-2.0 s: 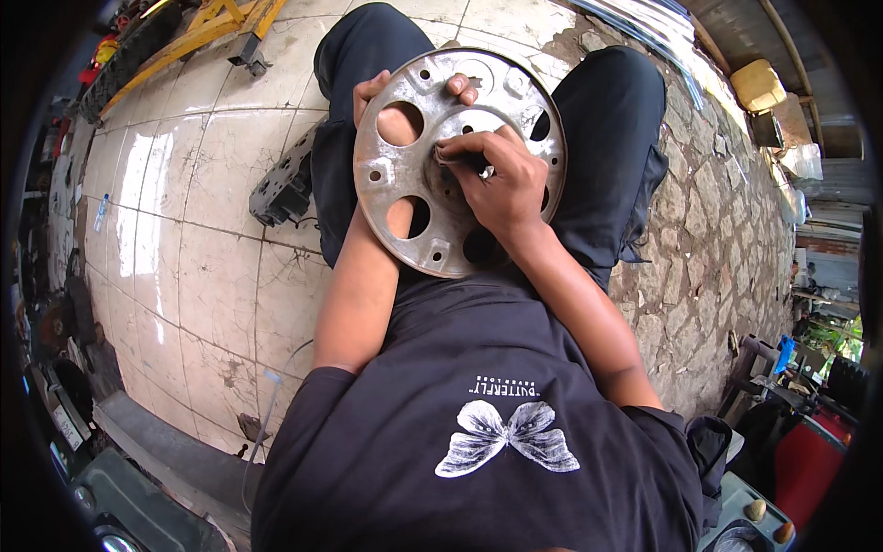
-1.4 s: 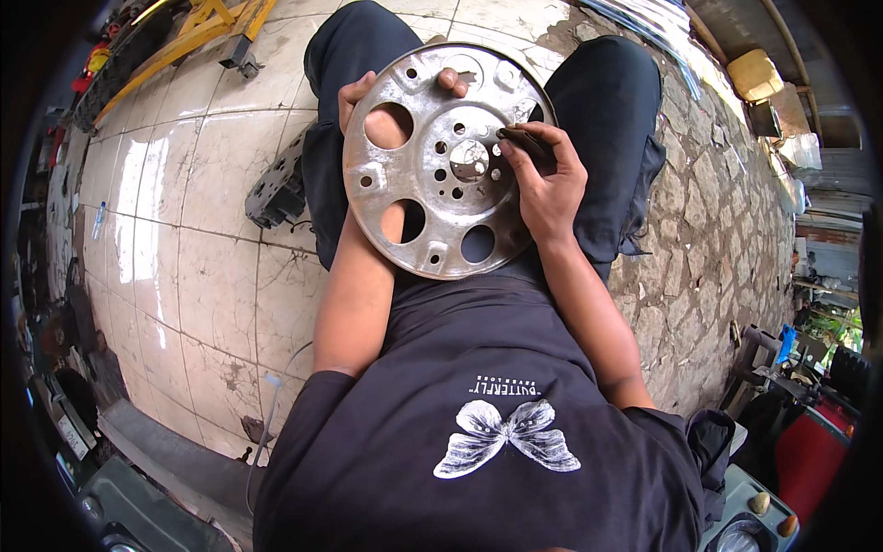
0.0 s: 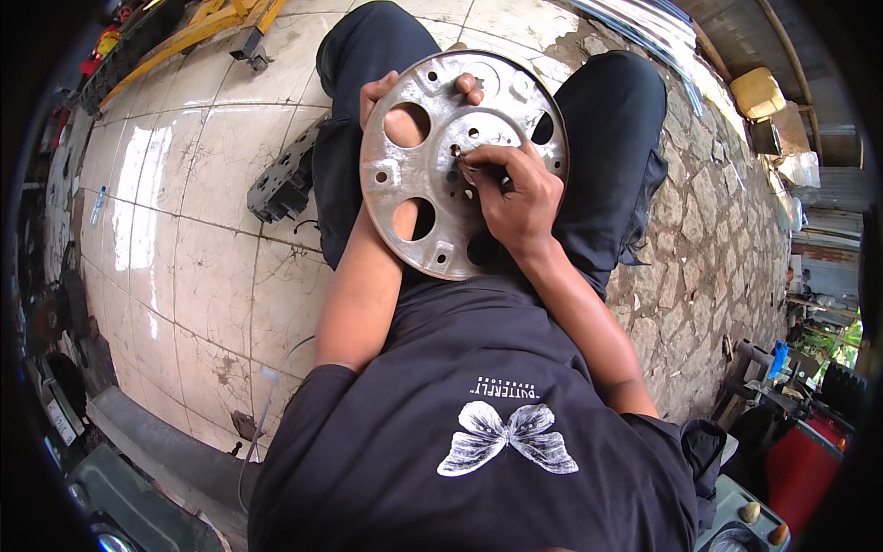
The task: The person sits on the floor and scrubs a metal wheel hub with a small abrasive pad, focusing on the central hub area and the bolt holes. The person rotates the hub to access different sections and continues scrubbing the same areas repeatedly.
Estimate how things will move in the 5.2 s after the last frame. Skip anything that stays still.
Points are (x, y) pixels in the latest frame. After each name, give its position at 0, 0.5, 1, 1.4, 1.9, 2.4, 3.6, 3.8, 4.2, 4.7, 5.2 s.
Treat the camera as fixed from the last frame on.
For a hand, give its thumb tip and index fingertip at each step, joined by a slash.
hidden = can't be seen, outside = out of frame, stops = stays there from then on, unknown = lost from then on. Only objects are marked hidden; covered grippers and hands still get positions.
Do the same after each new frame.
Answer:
small dark abrasive pad: (470, 164) (470, 166) (473, 158) (478, 161) (467, 141) (474, 146) (458, 144) (457, 138) (453, 150) (437, 160) (457, 155)
left hand: (384, 74)/(467, 62) (381, 73)/(459, 79) (381, 68)/(461, 73) (381, 71)/(460, 80) (380, 72)/(460, 79) (379, 76)/(442, 71) (390, 78)/(425, 84) (386, 74)/(433, 79) stops
right hand: (469, 169)/(467, 158) (475, 171)/(471, 158) (478, 166)/(475, 153) (478, 165)/(475, 152) (472, 150)/(469, 137) (469, 147)/(472, 134) (462, 145)/(460, 129) (459, 145)/(457, 133) (459, 147)/(457, 135) (453, 147)/(447, 136) (466, 159)/(461, 148)

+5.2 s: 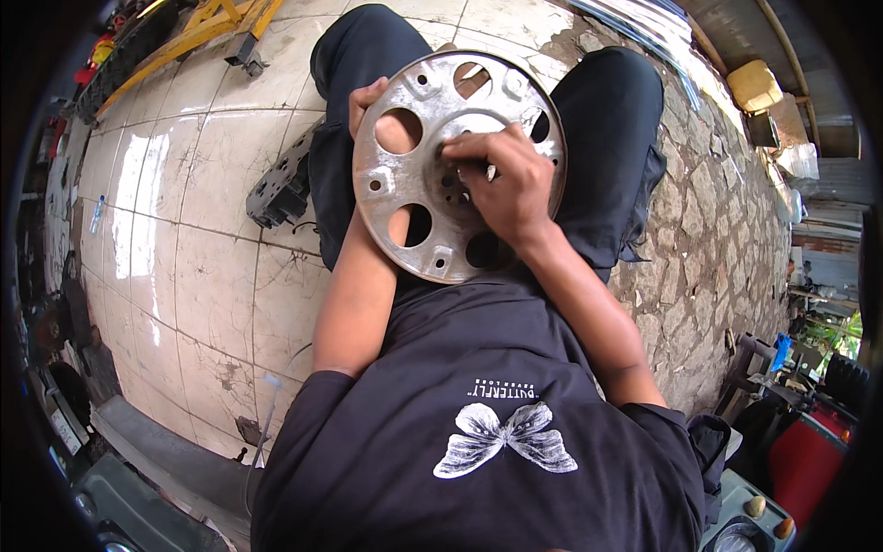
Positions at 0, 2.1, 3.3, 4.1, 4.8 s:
small dark abrasive pad: (453, 157) (528, 148) (468, 141) (470, 125) (472, 157)
left hand: (372, 81)/(432, 79) (359, 96)/(435, 76) (367, 81)/(435, 73) (372, 80)/(443, 67) (376, 83)/(437, 74)
right hand: (462, 161)/(457, 150) (515, 153)/(526, 141) (462, 144)/(470, 130) (465, 131)/(467, 116) (472, 160)/(467, 145)

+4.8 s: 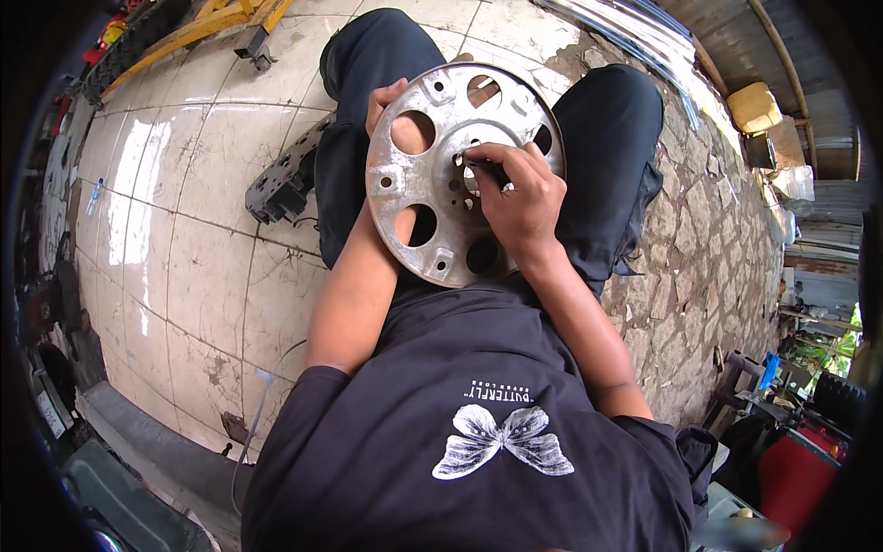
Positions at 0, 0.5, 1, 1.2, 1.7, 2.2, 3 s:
small dark abrasive pad: (476, 163) (467, 146) (472, 163) (468, 156) (461, 144) (468, 162) (463, 164)
right hand: (476, 165)/(472, 151) (471, 151)/(464, 140) (473, 163)/(470, 153) (468, 159)/(467, 151) (464, 149)/(461, 137) (475, 167)/(469, 153) (465, 169)/(462, 157)

